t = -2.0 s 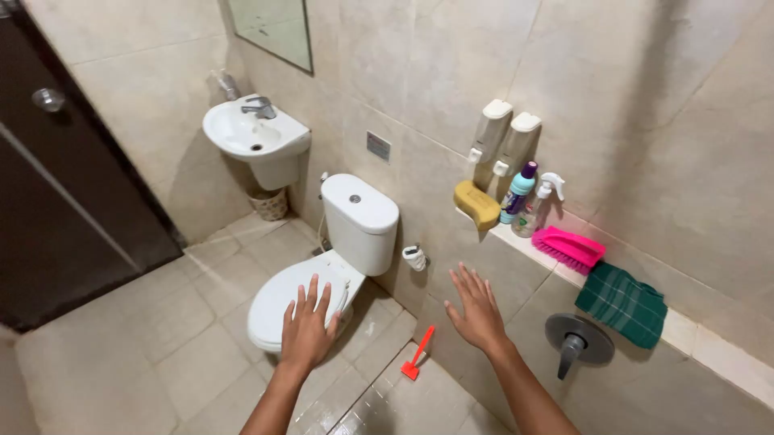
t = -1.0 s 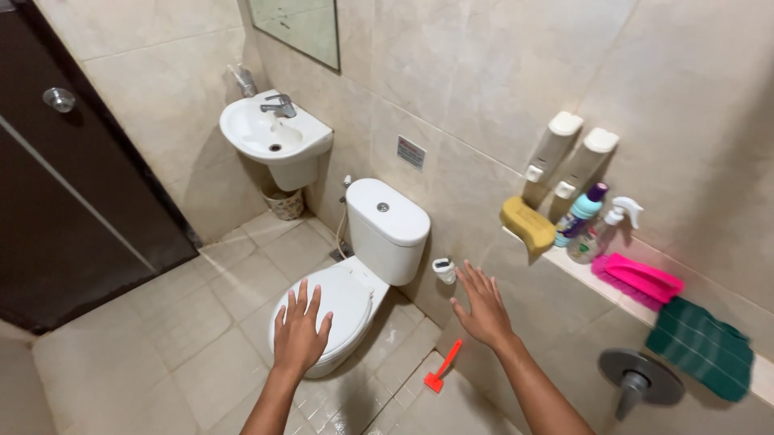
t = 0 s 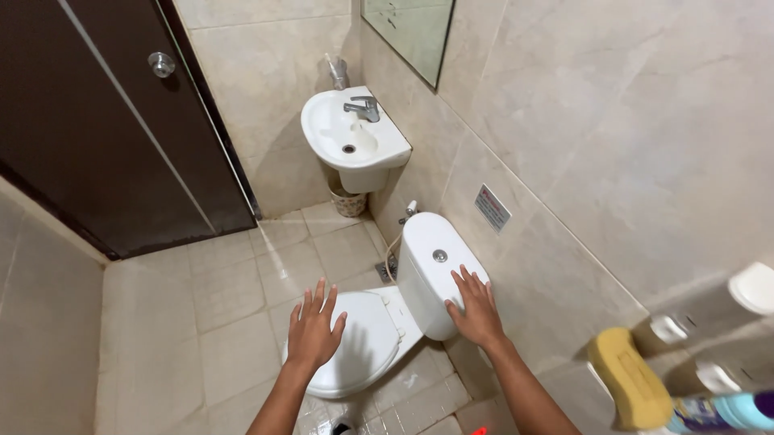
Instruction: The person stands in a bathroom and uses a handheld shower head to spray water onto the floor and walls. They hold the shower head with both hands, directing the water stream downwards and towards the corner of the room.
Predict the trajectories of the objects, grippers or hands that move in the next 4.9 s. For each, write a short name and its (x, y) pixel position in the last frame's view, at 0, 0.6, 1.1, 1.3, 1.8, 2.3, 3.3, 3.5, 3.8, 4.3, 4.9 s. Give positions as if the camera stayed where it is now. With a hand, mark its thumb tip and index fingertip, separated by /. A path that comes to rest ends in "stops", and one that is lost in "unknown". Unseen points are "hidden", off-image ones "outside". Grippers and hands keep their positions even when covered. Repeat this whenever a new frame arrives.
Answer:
white handheld sprayer with hose: (412, 208) (412, 208) (412, 208) (412, 208) (412, 208) (412, 232) (396, 219) (383, 213) (362, 210) (310, 220) (212, 247)
left hand: (344, 316)/(332, 288) (356, 267)/(351, 245) (368, 252)/(362, 235) (374, 249)/(367, 233) (398, 239)/(387, 229) (412, 234)/(404, 232) (394, 227)/(388, 222) (380, 219)/(372, 213) (362, 212)/(352, 216) (315, 218)/(313, 229) (195, 240)/(199, 240)
right hand: (448, 302)/(454, 271) (440, 261)/(444, 236) (439, 234)/(441, 212) (434, 228)/(434, 209) (422, 221)/(410, 205) (417, 232)/(407, 231) (397, 224)/(392, 214) (382, 218)/(381, 211) (357, 212)/(358, 204) (308, 227)/(308, 213) (225, 264)/(215, 253)

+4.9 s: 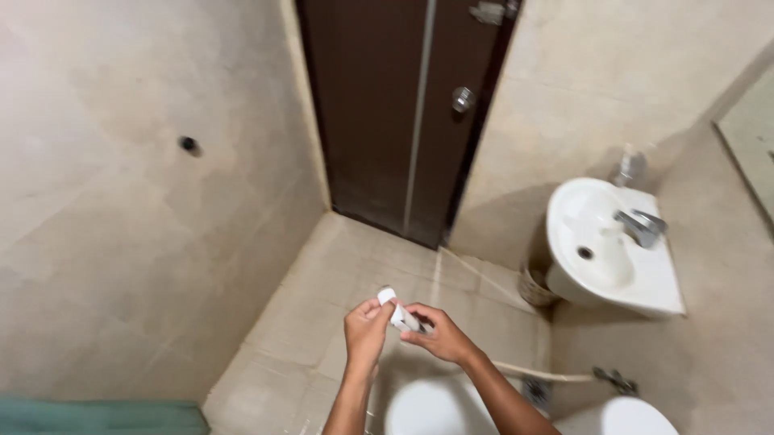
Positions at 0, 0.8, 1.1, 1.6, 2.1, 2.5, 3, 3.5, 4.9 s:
white handheld sprayer with hose: (399, 313) (385, 310) (386, 303) (396, 306) (405, 304) (411, 302) (412, 299) (413, 299) (425, 277)
left hand: (391, 302)/(393, 300) (364, 299)/(371, 293) (372, 313)/(352, 289) (381, 317)/(362, 290) (389, 315)/(367, 287) (396, 315)/(372, 287) (399, 313)/(375, 286) (403, 311)/(378, 286) (417, 299)/(387, 267)
right hand: (399, 338)/(398, 316) (384, 332)/(385, 321) (384, 325)/(389, 311) (393, 324)/(395, 306) (398, 318)/(401, 298) (405, 313)/(408, 295) (405, 315)/(405, 291) (405, 312)/(394, 286) (413, 289)/(412, 264)

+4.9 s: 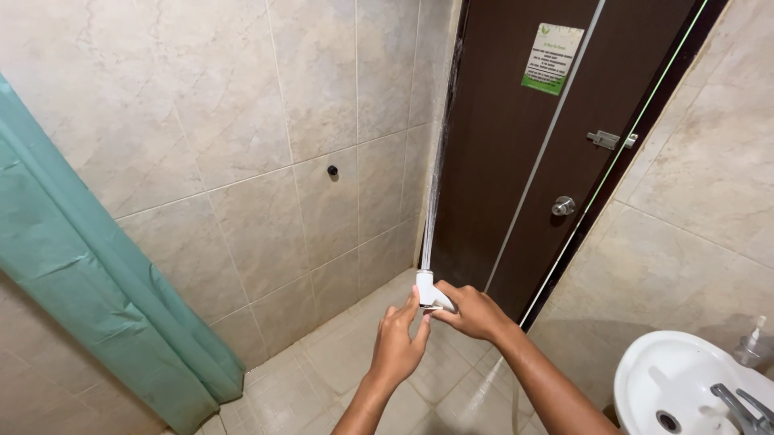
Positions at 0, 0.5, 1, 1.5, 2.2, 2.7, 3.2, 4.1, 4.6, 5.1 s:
white handheld sprayer with hose: (431, 294) (412, 314) (403, 330) (373, 326) (354, 317) (352, 319) (359, 316) (388, 313) (380, 320) (378, 331)
left hand: (427, 320)/(415, 287) (408, 336)/(397, 305) (403, 347)/(388, 322) (368, 341)/(358, 317) (350, 336)/(343, 312) (349, 341)/(343, 315) (354, 337)/(350, 312) (383, 335)/(376, 309) (377, 340)/(369, 318) (374, 349)/(366, 326)
right hand: (430, 314)/(437, 297) (410, 334)/(417, 320) (402, 350)/(408, 341) (368, 348)/(369, 326) (355, 339)/(352, 314) (354, 339)/(350, 311) (362, 334)/(357, 305) (391, 333)/(385, 306) (381, 340)/(379, 325) (377, 349)/(376, 338)

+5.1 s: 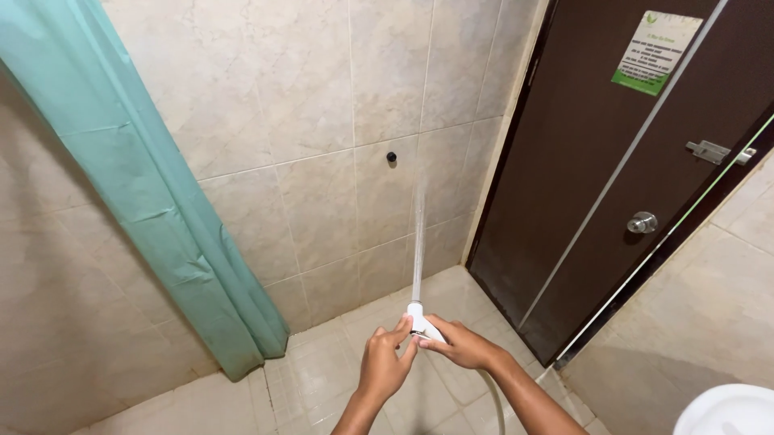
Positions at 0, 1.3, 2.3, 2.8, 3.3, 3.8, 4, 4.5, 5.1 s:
white handheld sprayer with hose: (422, 325) (433, 323) (446, 351) (450, 328) (448, 322) (448, 311) (443, 309) (432, 311) (406, 317)
left hand: (416, 342)/(411, 318) (429, 341)/(431, 307) (429, 365)/(438, 345) (430, 337)/(441, 314) (434, 332)/(441, 316) (432, 322)/(442, 304) (428, 321)/(437, 304) (422, 322)/(429, 303) (394, 333)/(401, 315)
right hand: (419, 342)/(419, 332) (429, 345)/(424, 316) (447, 368)/(453, 365) (452, 346)/(447, 330) (453, 341)/(453, 331) (453, 327)/(450, 307) (449, 325)/(446, 302) (443, 325)/(435, 301) (420, 330)/(408, 307)

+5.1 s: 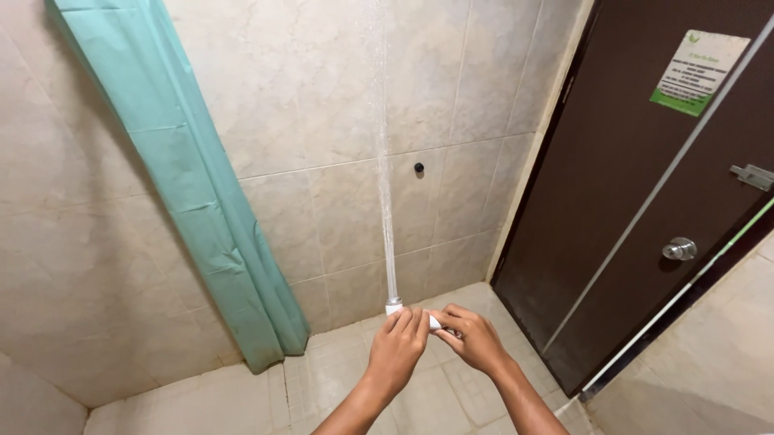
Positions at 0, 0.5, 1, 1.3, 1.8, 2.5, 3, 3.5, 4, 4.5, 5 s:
white handheld sprayer with hose: (424, 319) (408, 322) (429, 336) (444, 342) (446, 348) (448, 352) (449, 354) (447, 355) (443, 351) (443, 354) (452, 359)
left hand: (412, 334)/(420, 317) (395, 338)/(404, 313) (413, 347)/(425, 334) (426, 352)/(440, 342) (425, 357)/(440, 349) (424, 361)/(441, 352) (427, 363)/(442, 356) (436, 368)/(442, 357) (432, 365)/(437, 354) (431, 367)/(437, 355) (439, 372)/(447, 359)
right hand: (437, 333)/(427, 310) (419, 335)/(409, 312) (434, 350)/(442, 338) (448, 357)/(460, 350) (449, 363)/(458, 354) (450, 367)/(457, 357) (451, 369)/(456, 359) (451, 368)/(454, 363) (446, 365)/(451, 360) (445, 368)/(449, 363) (454, 373)/(460, 371)

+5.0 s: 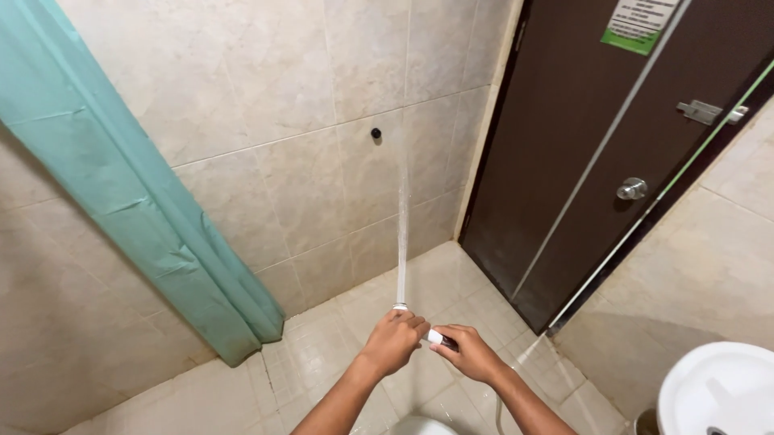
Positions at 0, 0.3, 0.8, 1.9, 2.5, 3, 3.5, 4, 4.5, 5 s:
white handheld sprayer with hose: (428, 332) (439, 333) (454, 336) (496, 346) (506, 349) (505, 337) (497, 321) (491, 308) (482, 297) (461, 288)
left hand: (417, 346)/(423, 333) (426, 348)/(432, 335) (442, 349)/(448, 337) (483, 358)/(490, 345) (490, 359)/(498, 348) (483, 341)/(498, 336) (472, 326)/(493, 319) (467, 313)/(484, 308) (461, 304)/(477, 298) (440, 298)/(459, 285)
right hand: (431, 346)/(437, 343) (441, 347)/(447, 342) (456, 350)/(466, 348) (498, 361)/(503, 355) (508, 362)/(510, 348) (504, 352)/(515, 357) (496, 335)/(508, 335) (490, 324)/(500, 322) (483, 311)/(488, 308) (463, 303)/(466, 296)

